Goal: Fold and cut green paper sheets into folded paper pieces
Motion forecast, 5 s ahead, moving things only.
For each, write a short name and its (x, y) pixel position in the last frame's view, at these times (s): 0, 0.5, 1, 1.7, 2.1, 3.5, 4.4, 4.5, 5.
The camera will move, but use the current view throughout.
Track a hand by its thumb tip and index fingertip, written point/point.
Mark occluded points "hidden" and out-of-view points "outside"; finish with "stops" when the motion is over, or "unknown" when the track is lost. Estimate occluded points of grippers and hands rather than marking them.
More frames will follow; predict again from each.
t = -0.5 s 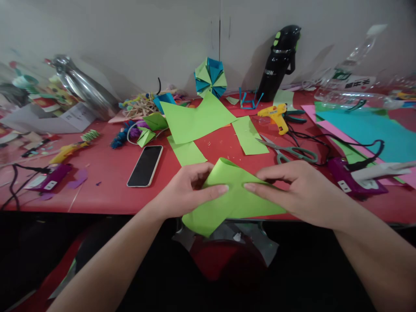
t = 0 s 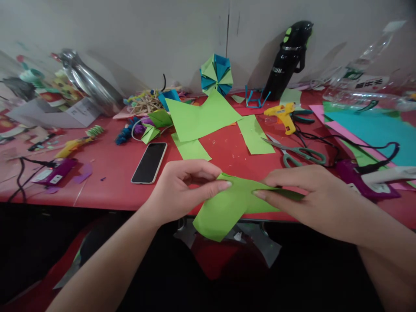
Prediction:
folded light green paper sheet: (233, 202) (233, 203) (233, 201) (228, 211) (226, 207) (218, 191) (243, 194) (248, 194) (245, 171)
left hand: (228, 187)/(223, 181) (229, 184)/(222, 178) (233, 183)/(223, 177) (231, 180)/(223, 177) (222, 176)/(215, 173) (204, 167)/(204, 167) (217, 175)/(214, 181) (222, 181)/(218, 186) (225, 172)/(221, 172)
right hand: (258, 196)/(266, 203) (256, 195)/(265, 202) (256, 194)/(270, 207) (252, 192)/(258, 200) (259, 190)/(260, 193) (273, 158)/(271, 154) (257, 155)/(256, 158) (258, 150)/(259, 150) (222, 217)/(212, 192)

